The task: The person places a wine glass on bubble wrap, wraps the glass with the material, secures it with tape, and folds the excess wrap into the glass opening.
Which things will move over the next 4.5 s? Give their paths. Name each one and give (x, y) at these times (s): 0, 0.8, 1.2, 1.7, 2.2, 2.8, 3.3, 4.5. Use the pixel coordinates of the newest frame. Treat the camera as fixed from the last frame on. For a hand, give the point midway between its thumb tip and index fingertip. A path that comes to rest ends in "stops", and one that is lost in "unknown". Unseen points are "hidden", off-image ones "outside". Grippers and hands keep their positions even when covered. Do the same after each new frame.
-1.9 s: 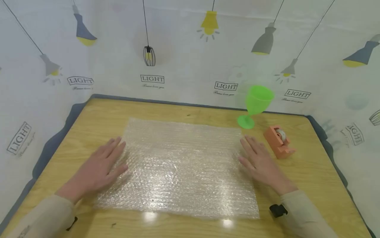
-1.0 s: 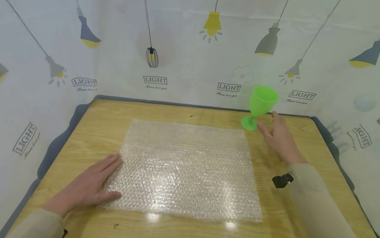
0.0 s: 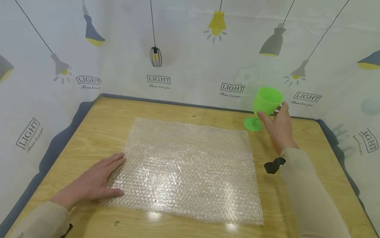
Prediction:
green plastic wine glass: (264, 107) (264, 108) (263, 102) (255, 104) (245, 110) (232, 117) (223, 121) (200, 127)
right hand: (266, 106) (265, 104) (263, 100) (255, 103) (245, 110) (233, 115) (224, 119) (202, 124)

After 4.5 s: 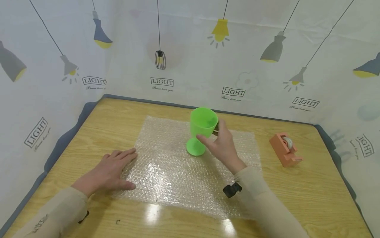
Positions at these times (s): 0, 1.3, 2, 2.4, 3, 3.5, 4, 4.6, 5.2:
green plastic wine glass: (202, 129) (188, 136) (178, 140) (171, 144) (161, 151) (153, 155) (151, 156) (148, 157) (142, 160)
right hand: (204, 126) (190, 133) (181, 136) (174, 140) (166, 143) (161, 143) (157, 143) (152, 145) (148, 147)

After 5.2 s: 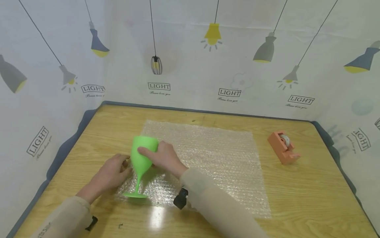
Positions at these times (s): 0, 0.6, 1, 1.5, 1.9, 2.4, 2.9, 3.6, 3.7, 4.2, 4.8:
green plastic wine glass: (142, 163) (143, 164) (143, 163) (141, 166) (142, 166) (143, 166) (144, 166) (148, 167) (148, 167) (153, 167) (157, 167)
left hand: (135, 161) (131, 158) (131, 157) (132, 157) (133, 157) (134, 155) (137, 154) (140, 152) (141, 152) (142, 153) (149, 154)
right hand: (147, 150) (148, 153) (148, 153) (146, 155) (147, 156) (150, 149) (152, 150) (157, 150) (158, 151) (165, 152) (171, 152)

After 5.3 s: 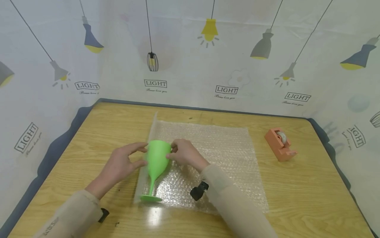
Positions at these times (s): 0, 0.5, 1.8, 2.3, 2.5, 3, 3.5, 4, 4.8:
green plastic wine glass: (157, 166) (159, 166) (167, 167) (168, 167) (169, 167) (173, 168) (175, 167) (176, 168) (180, 168)
left hand: (149, 151) (153, 151) (169, 152) (166, 148) (168, 147) (173, 148) (176, 148) (180, 150) (188, 151)
right hand: (170, 151) (172, 151) (174, 156) (177, 156) (178, 156) (182, 153) (186, 150) (187, 151) (189, 152)

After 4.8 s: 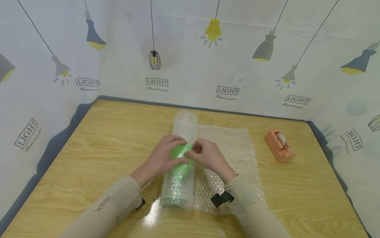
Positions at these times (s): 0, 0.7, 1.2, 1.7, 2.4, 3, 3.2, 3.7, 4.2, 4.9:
green plastic wine glass: (180, 167) (182, 168) (185, 167) (187, 167) (191, 168) (193, 167) (194, 168) (197, 169) stops
left hand: (189, 150) (192, 152) (182, 148) (182, 150) (188, 150) (193, 151) (195, 151) (198, 152) (199, 152) (204, 153)
right hand: (189, 151) (191, 153) (194, 154) (197, 154) (202, 157) (206, 157) (206, 156) (208, 157) (207, 158) (210, 159)

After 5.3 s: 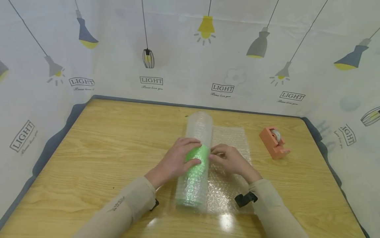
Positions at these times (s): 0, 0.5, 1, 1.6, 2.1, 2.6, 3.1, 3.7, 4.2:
left hand: (201, 151) (206, 152) (199, 150) (195, 151) (197, 151) (204, 153) (206, 153) (206, 153) (210, 154)
right hand: (208, 154) (207, 156) (210, 156) (210, 156) (211, 157) (217, 158) stops

